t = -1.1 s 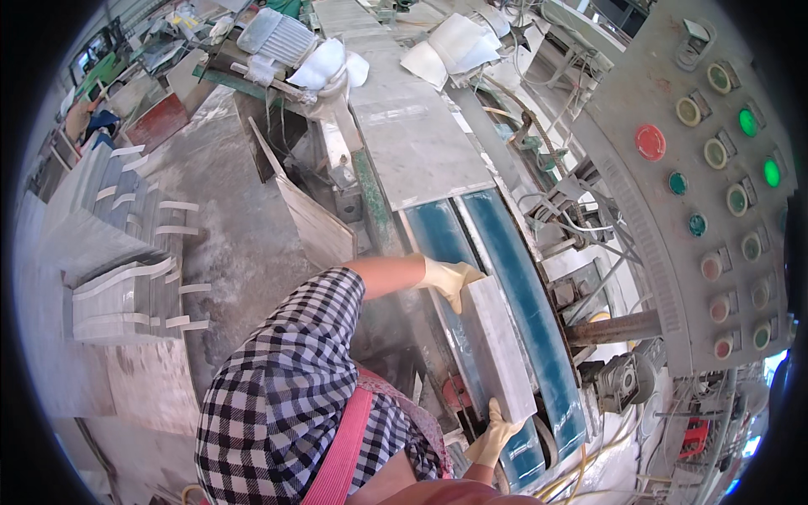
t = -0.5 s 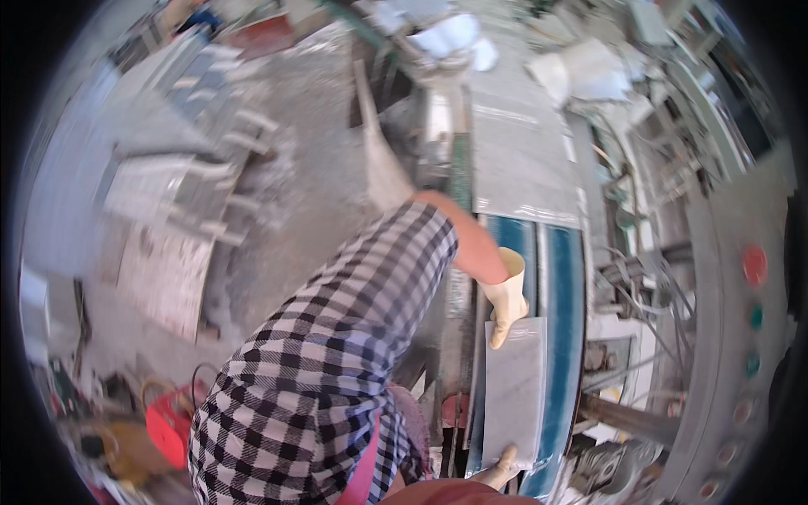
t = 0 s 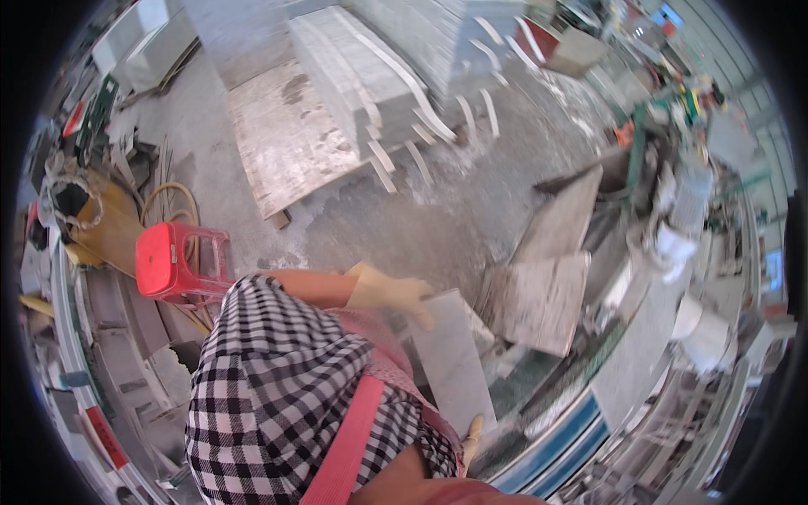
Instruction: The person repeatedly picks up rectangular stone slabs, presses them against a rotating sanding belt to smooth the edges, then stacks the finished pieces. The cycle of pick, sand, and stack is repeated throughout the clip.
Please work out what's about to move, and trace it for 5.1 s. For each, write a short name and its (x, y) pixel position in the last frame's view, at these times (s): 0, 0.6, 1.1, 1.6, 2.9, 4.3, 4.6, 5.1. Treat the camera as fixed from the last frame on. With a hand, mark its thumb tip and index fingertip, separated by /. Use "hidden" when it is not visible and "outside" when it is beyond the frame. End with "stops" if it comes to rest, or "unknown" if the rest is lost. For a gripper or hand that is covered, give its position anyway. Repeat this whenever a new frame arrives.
rectangular pale gray stone slab: (452, 362) (344, 169) (361, 103) (372, 67) (321, 11) stops
left hand: (424, 329)/(433, 302) (294, 160)/(298, 156) (321, 92)/(315, 100) (338, 59)/(334, 69) (300, 14)/(293, 17) (281, 11)/(287, 24) (287, 14)/(291, 25) (293, 9)/(286, 22)
right hand: (481, 420)/(468, 410) (407, 187)/(408, 186) (410, 108)/(401, 114) (410, 73)/(411, 83) (348, 7)/(353, 1) outside/(353, 2) (350, 0)/(359, 6) outside/(355, 4)

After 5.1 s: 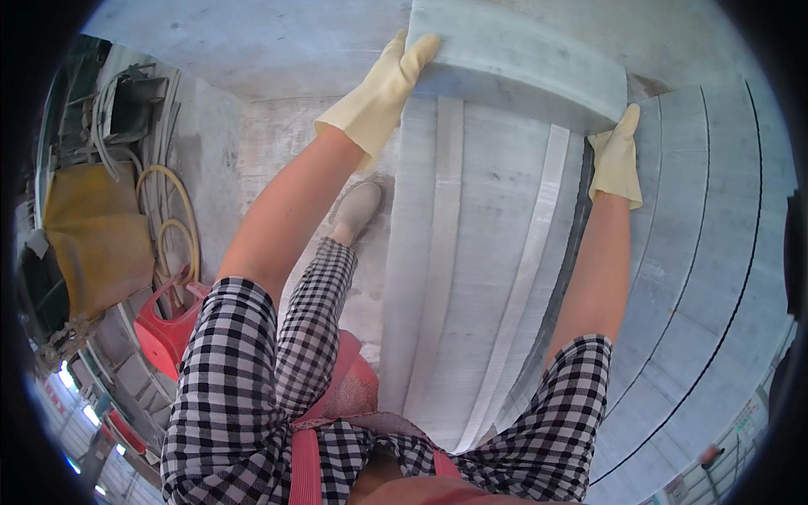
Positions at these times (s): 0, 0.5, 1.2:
rectangular pale gray stone slab: (515, 95) (515, 67) (515, 67)
left hand: (438, 43)/(409, 36) (308, 173)/(295, 157) (231, 330)/(233, 331)
right hand: (633, 106)/(608, 108) (508, 378)/(493, 371) (453, 445)/(448, 432)

